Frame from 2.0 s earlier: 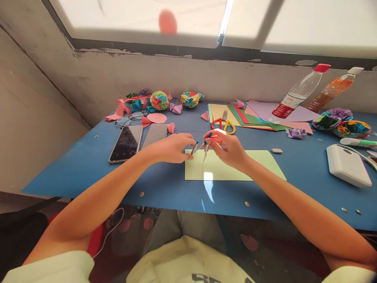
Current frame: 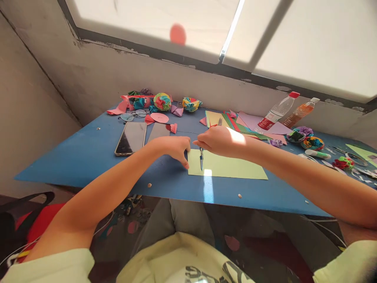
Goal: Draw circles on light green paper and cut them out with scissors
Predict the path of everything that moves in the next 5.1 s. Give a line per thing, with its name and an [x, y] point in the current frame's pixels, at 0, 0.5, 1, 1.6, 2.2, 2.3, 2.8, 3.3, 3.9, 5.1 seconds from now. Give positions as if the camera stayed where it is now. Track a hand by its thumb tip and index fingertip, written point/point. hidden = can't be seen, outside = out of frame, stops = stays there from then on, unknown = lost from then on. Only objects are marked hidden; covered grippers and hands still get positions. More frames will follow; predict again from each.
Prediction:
metal drawing compass: [201, 157] [205, 145] [214, 147] [225, 135] [233, 127] [234, 124] [247, 121] [253, 133] [239, 146] [237, 150]
right hand: [199, 143]/[207, 148] [203, 132]/[217, 140] [211, 135]/[227, 143] [236, 131]/[240, 141] [240, 131]/[236, 140] [241, 130]/[236, 139] [249, 127]/[241, 136] [263, 127]/[257, 127] [251, 136]/[250, 142] [242, 143]/[242, 141]

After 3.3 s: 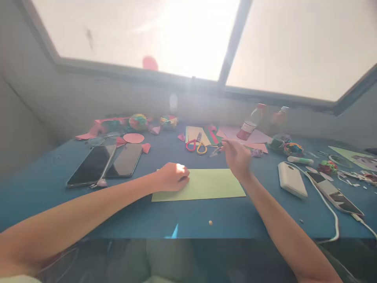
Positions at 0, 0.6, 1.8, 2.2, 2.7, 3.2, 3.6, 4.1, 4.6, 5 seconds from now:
metal drawing compass: [218, 149] [204, 166] [200, 171] [202, 176] [200, 171] [205, 167] [205, 166] [201, 166] [198, 167] [194, 173]
left hand: [188, 179]/[181, 183] [186, 179]/[182, 183] [186, 177]/[186, 179] [183, 174]/[181, 176] stops
right hand: [225, 143]/[222, 143] [213, 154]/[214, 160] [206, 161]/[205, 160] [206, 165]/[201, 163] [205, 162]/[205, 162] [207, 157]/[211, 161] [207, 156]/[212, 160] [202, 157]/[204, 160] [200, 162]/[201, 164] [199, 172]/[200, 176]

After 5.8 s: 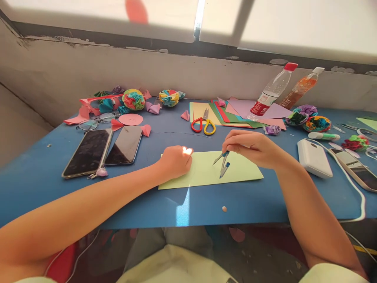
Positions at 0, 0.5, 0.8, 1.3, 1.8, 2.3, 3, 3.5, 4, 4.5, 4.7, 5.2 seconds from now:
metal drawing compass: [224, 162] [222, 164] [219, 165] [210, 162] [218, 152] [213, 150] [227, 160] [217, 167] [248, 143] [257, 140] [247, 137] [240, 137]
left hand: [186, 156]/[186, 159] [186, 157]/[185, 159] [186, 157]/[186, 159] [186, 157]/[186, 160] [189, 159]/[189, 161] [192, 163]/[198, 163] [193, 164]/[195, 165] [194, 165]/[194, 165] [207, 181]/[213, 179] [223, 182]/[236, 176] [210, 181]/[230, 178] [193, 196]/[207, 190]
right hand: [229, 146]/[223, 153] [226, 152]/[220, 157] [223, 152]/[217, 158] [215, 147]/[216, 149] [218, 135]/[230, 147] [220, 138]/[224, 145] [230, 147]/[256, 159] [211, 146]/[237, 159] [264, 125]/[280, 145] [274, 126]/[272, 133] [260, 127]/[260, 135] [253, 131]/[250, 140]

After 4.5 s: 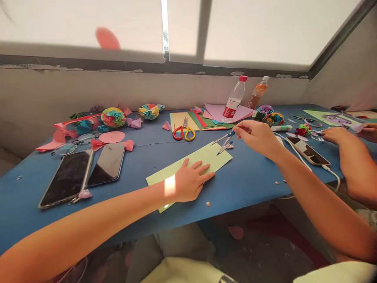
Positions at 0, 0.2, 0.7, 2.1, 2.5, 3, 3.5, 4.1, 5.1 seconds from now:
metal drawing compass: [225, 141] [219, 139] [214, 140] [197, 157] [197, 155] [207, 153] [211, 161] [199, 162] hidden
light green paper strip: [190, 171] [192, 168] [189, 170] [170, 179] stops
left hand: [204, 181]/[215, 174] [193, 183]/[210, 177] [178, 199]/[191, 191] [211, 201]/[208, 184] [210, 202]/[207, 187] [209, 200]/[206, 188] [209, 200]/[203, 193] [208, 203]/[197, 190] [206, 203]/[196, 188]
right hand: [234, 128]/[235, 134] [227, 129]/[228, 136] [222, 134]/[221, 142] [199, 147]/[208, 154] [198, 143]/[209, 151] [209, 143]/[226, 150] [210, 150]/[230, 157] [195, 142]/[209, 150] unknown

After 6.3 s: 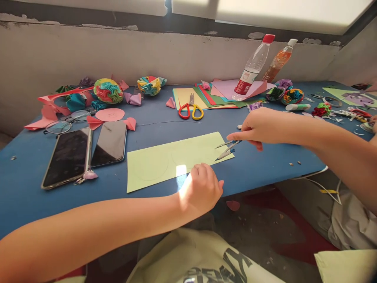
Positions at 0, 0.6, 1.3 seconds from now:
metal drawing compass: [228, 148] [232, 138] [220, 130]
right hand: [227, 137]/[253, 144] [227, 129]/[250, 128] [221, 128]/[231, 126]

